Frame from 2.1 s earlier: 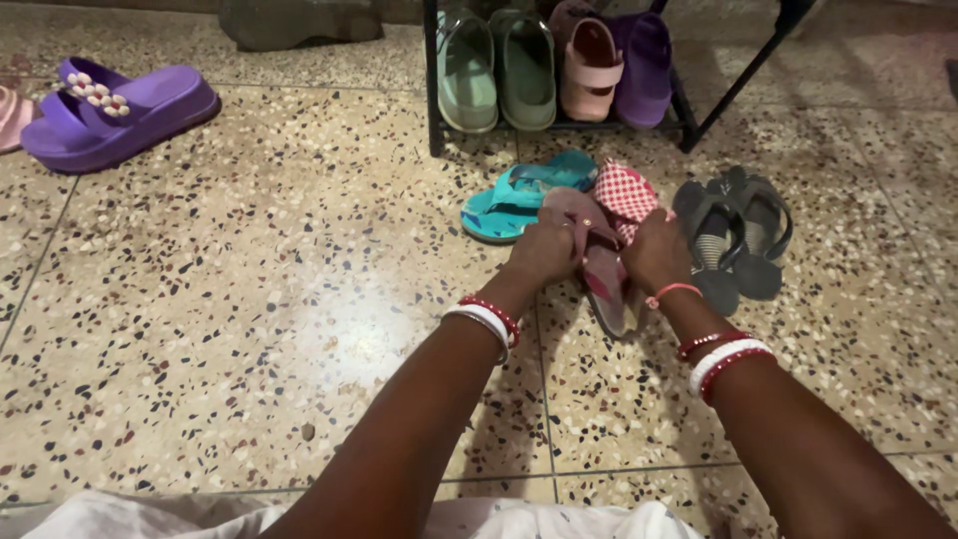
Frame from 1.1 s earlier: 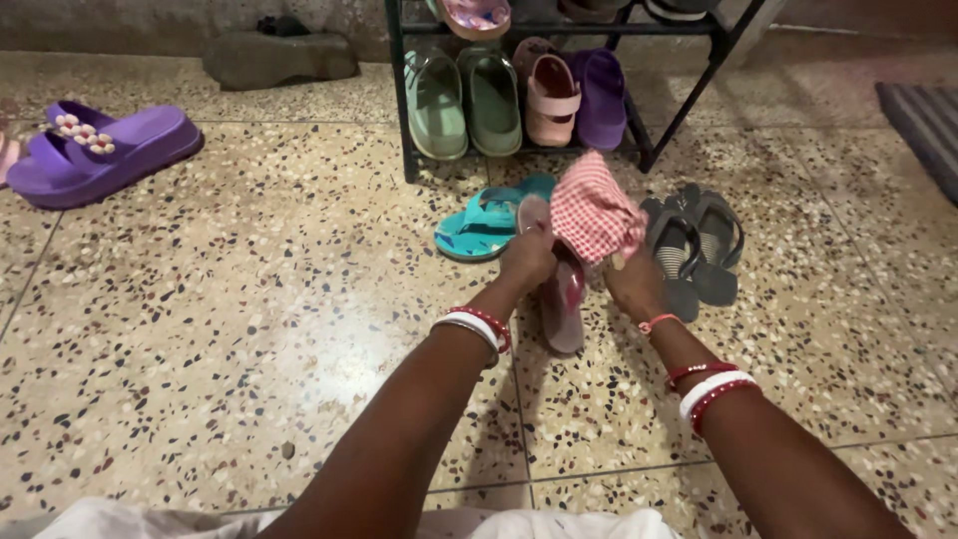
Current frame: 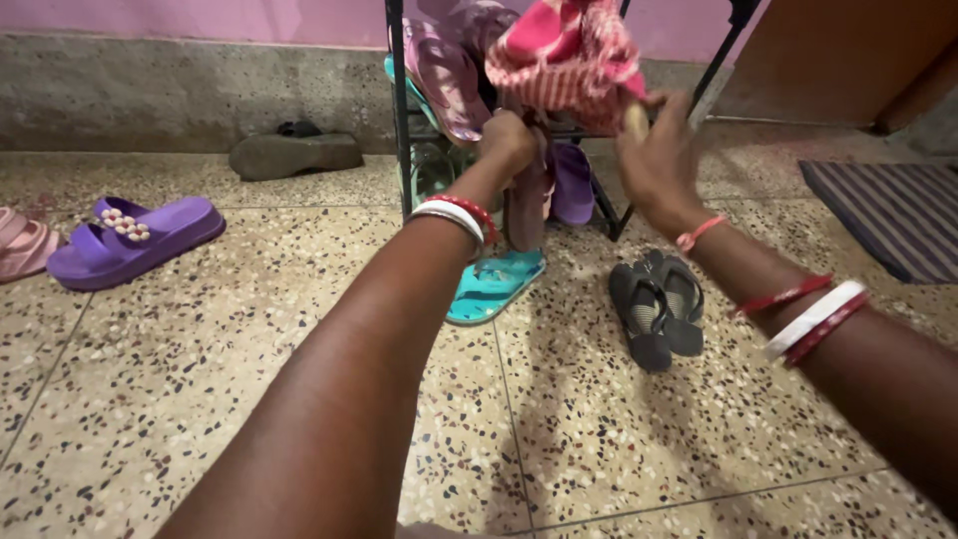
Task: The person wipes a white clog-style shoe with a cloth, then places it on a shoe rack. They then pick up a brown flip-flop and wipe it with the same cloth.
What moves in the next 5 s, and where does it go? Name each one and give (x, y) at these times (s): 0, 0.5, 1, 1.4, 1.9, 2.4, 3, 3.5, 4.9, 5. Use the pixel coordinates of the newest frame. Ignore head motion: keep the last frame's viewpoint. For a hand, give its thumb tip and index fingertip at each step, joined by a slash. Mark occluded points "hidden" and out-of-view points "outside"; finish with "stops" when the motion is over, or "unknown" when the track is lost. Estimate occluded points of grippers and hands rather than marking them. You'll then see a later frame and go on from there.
brownish-pink flip-flop: (527, 180) (518, 144) (515, 161) (501, 134) (507, 126) (489, 131) (480, 131) (483, 121) (489, 128) (484, 131)
red checkered cloth duster with wooden handle: (569, 63) (591, 203) (595, 63) (575, 181) (556, 118) (562, 72) (549, 95) (555, 211) (558, 185) (547, 157)
left hand: (529, 127)/(511, 125) (515, 106)/(497, 104) (518, 121)/(502, 123) (489, 95)/(489, 85) (494, 108)/(483, 102) (469, 105)/(445, 84) (466, 106)/(449, 96) (464, 95)/(453, 90) (474, 87)/(466, 100) (472, 87)/(460, 93)
right hand: (628, 125)/(655, 102) (629, 250)/(645, 232) (616, 155)/(642, 118) (596, 197)/(627, 196) (590, 200)/(608, 179) (608, 158)/(624, 121) (615, 166)/(623, 131) (568, 200)/(602, 212) (588, 188)/(606, 194) (613, 165)/(610, 154)

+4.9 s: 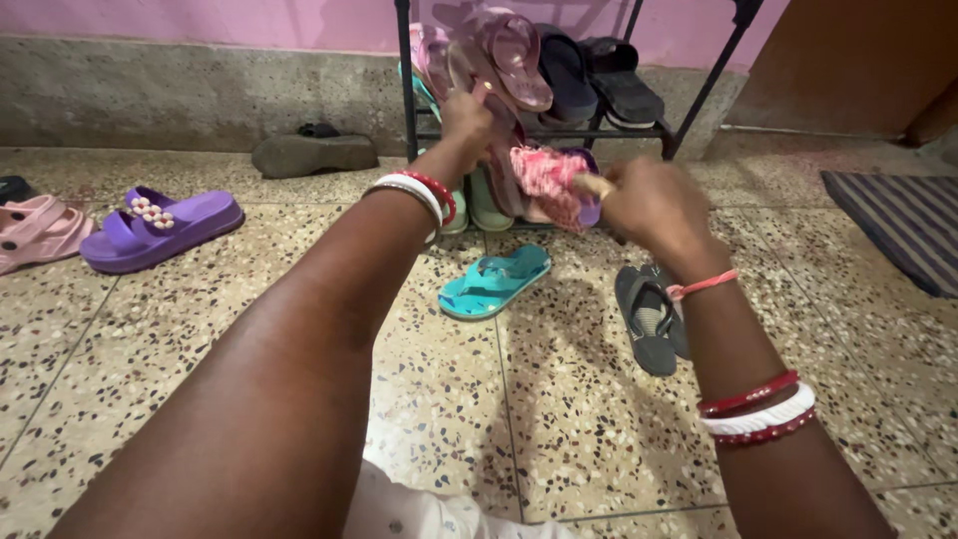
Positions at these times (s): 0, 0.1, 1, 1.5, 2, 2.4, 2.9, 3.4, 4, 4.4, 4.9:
brownish-pink flip-flop: (495, 132) (491, 134) (506, 156) (490, 132) (492, 119) (506, 142) (491, 136) (506, 145) (508, 151) (487, 162) (493, 162)
red checkered cloth duster with wooden handle: (552, 180) (542, 152) (560, 54) (543, 152) (547, 177) (555, 71) (560, 192) (548, 106) (553, 4) (548, 122) (555, 60)
left hand: (481, 92)/(474, 104) (479, 92)/(469, 98) (504, 118)/(492, 132) (475, 108)/(470, 100) (487, 124)/(490, 92) (491, 110)/(489, 119) (460, 95)/(460, 102) (489, 123)/(472, 90) (506, 125)/(489, 130) (490, 110)/(469, 122) (482, 110)/(472, 126)
right hand: (581, 181)/(600, 189) (604, 159)/(602, 150) (619, 117)/(627, 83) (600, 164)/(600, 158) (574, 198)/(600, 199) (630, 126)/(627, 99) (594, 179)/(600, 171) (604, 148)/(608, 136) (617, 102)/(617, 67) (592, 162)/(607, 163) (613, 126)/(610, 100)

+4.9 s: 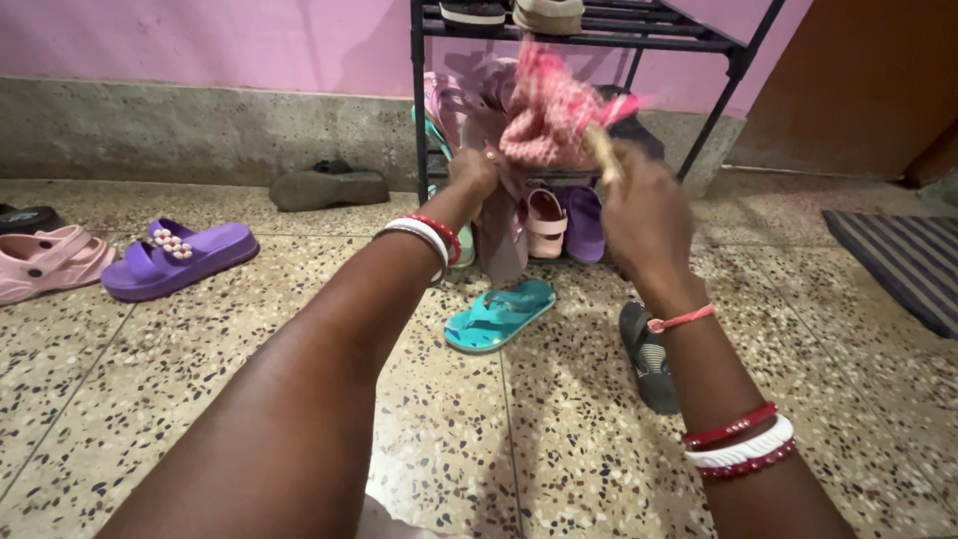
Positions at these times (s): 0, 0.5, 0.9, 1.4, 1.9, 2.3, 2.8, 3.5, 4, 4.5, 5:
brownish-pink flip-flop: (498, 202) (496, 181) (496, 177) (505, 183) (495, 173) (493, 167) (497, 174) (501, 164) (488, 154) (494, 187) (496, 181)
red checkered cloth duster with wooden handle: (557, 114) (558, 159) (548, 215) (553, 107) (551, 204) (533, 169) (554, 102) (555, 116) (547, 239) (533, 166) (553, 104)
left hand: (489, 154)/(479, 168) (483, 158)/(473, 162) (496, 165)/(486, 160) (494, 123)/(492, 157) (481, 98)/(493, 154) (479, 96)/(480, 143) (477, 105)/(493, 156) (497, 155)/(483, 146) (475, 148)/(479, 147) (488, 158)/(484, 159) (481, 148)/(472, 154)
right hand: (612, 174)/(609, 150) (608, 191)/(610, 181) (580, 240)/(594, 237) (612, 149)/(613, 116) (601, 204)/(600, 194) (590, 214)/(589, 199) (622, 158)/(623, 124) (628, 166)/(624, 140) (573, 234)/(591, 230) (594, 200)/(591, 187) (619, 163)/(615, 129)

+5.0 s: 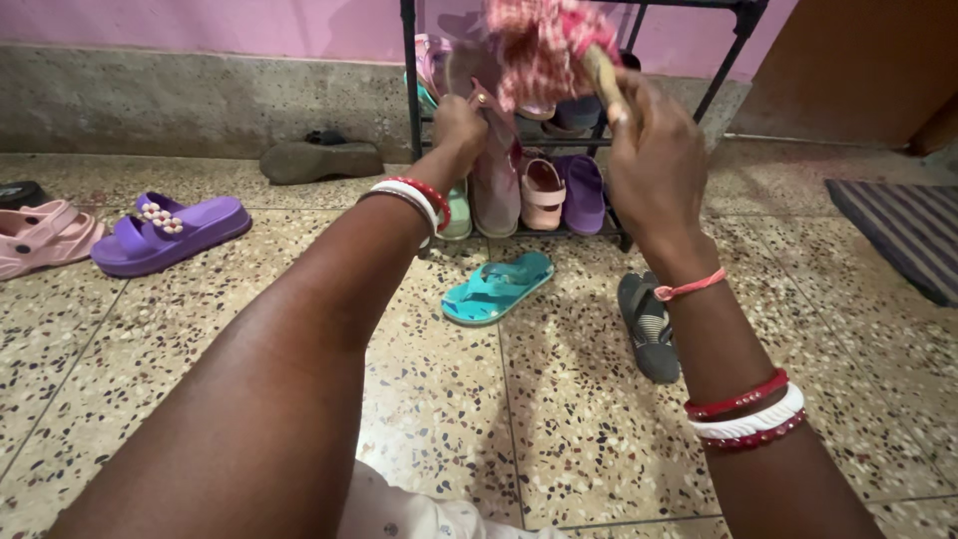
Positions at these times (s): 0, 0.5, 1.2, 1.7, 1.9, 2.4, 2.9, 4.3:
brownish-pink flip-flop: (493, 142) (481, 124) (484, 130) (486, 142) (480, 121) (494, 147) (486, 136) (481, 126)
red checkered cloth duster with wooden handle: (551, 51) (550, 167) (560, 197) (525, 122) (548, 166) (530, 99) (558, 58) (544, 70)
left hand: (477, 107)/(468, 114) (462, 100)/(449, 99) (467, 105)/(461, 108) (471, 114)/(468, 116) (461, 100)/(454, 97) (476, 108)/(478, 110) (473, 106)/(466, 112) (467, 91)/(459, 105)
right hand: (620, 115)/(617, 78) (602, 167)/(597, 159) (607, 191)/(601, 177) (594, 177)/(590, 166) (595, 177)/(596, 171) (596, 152)/(588, 130) (622, 107)/(618, 71) (617, 115)/(611, 86)

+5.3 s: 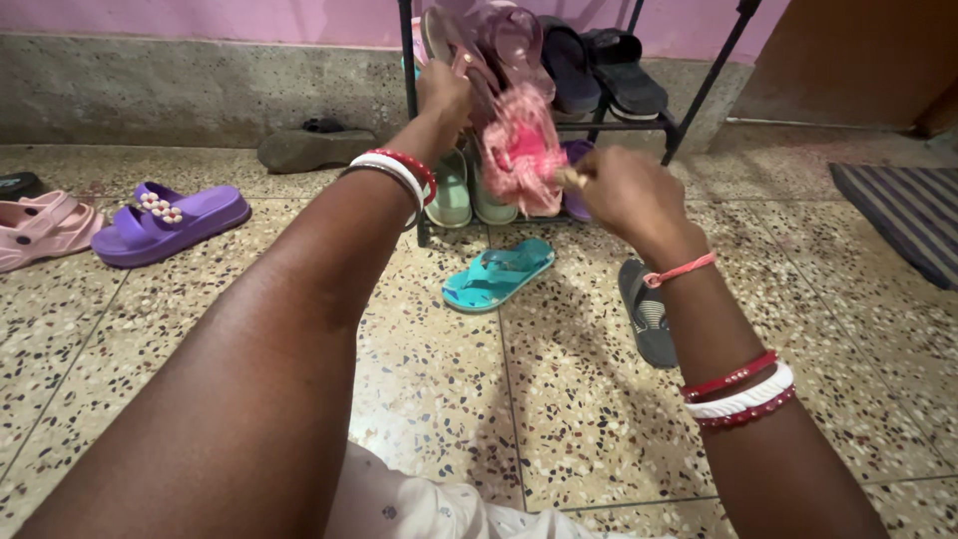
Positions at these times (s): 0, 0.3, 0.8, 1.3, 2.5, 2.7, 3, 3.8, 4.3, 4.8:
brownish-pink flip-flop: (474, 90) (473, 96) (479, 101) (484, 120) (478, 121) (490, 116) (481, 101) (473, 100) (452, 82) (479, 115)
red checkered cloth duster with wooden handle: (525, 151) (543, 127) (539, 168) (530, 35) (540, 74) (537, 22) (542, 158) (534, 178) (509, 134) (525, 32)
left hand: (464, 65)/(463, 89) (460, 68)/(450, 80) (465, 64)/(453, 74) (480, 77)/(462, 93) (469, 84)/(454, 89) (482, 86)/(468, 91) (471, 71)/(457, 83) (459, 64)/(454, 82) (452, 71)/(443, 74) (461, 85)/(455, 90)
right hand: (568, 181)/(578, 168) (606, 130)/(599, 115) (556, 178)/(580, 175) (601, 99)/(596, 63) (607, 111)/(602, 88) (612, 87)/(607, 55) (583, 171)/(590, 166) (566, 172)/(585, 175) (563, 163)/(569, 149) (613, 73)/(604, 41)

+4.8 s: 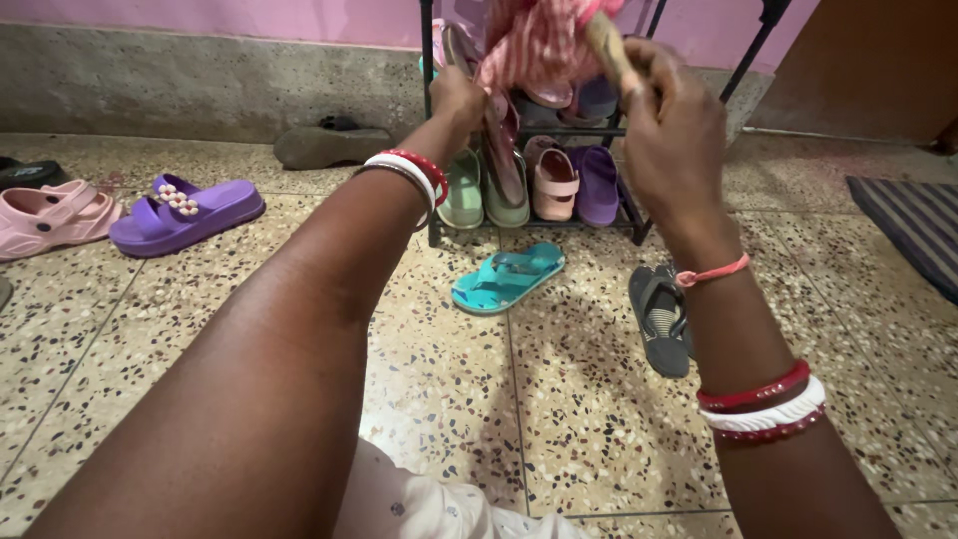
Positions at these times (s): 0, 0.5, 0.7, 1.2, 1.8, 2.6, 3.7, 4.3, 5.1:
brownish-pink flip-flop: (495, 120) (484, 101) (493, 121) (490, 112) (496, 128) (505, 117) (499, 127) (487, 104) (499, 137)
red checkered cloth duster with wooden handle: (546, 40) (542, 147) (553, 62) (566, 192) (549, 130) (563, 153) (559, 42) (551, 107) (552, 60)
left hand: (478, 90)/(472, 94) (480, 76)/(467, 84) (478, 93)/(470, 92) (486, 67)/(468, 88) (500, 96)/(479, 105) (500, 89)/(491, 96) (491, 83)/(479, 104) (487, 73)/(473, 95) (488, 112)/(486, 115)
right hand: (634, 83)/(625, 50) (617, 167)/(607, 162) (643, 91)/(633, 57) (601, 175)/(606, 171) (605, 167)/(604, 158) (606, 177)/(605, 172) (629, 98)/(628, 62) (636, 135)/(620, 115) (630, 100)/(623, 69)

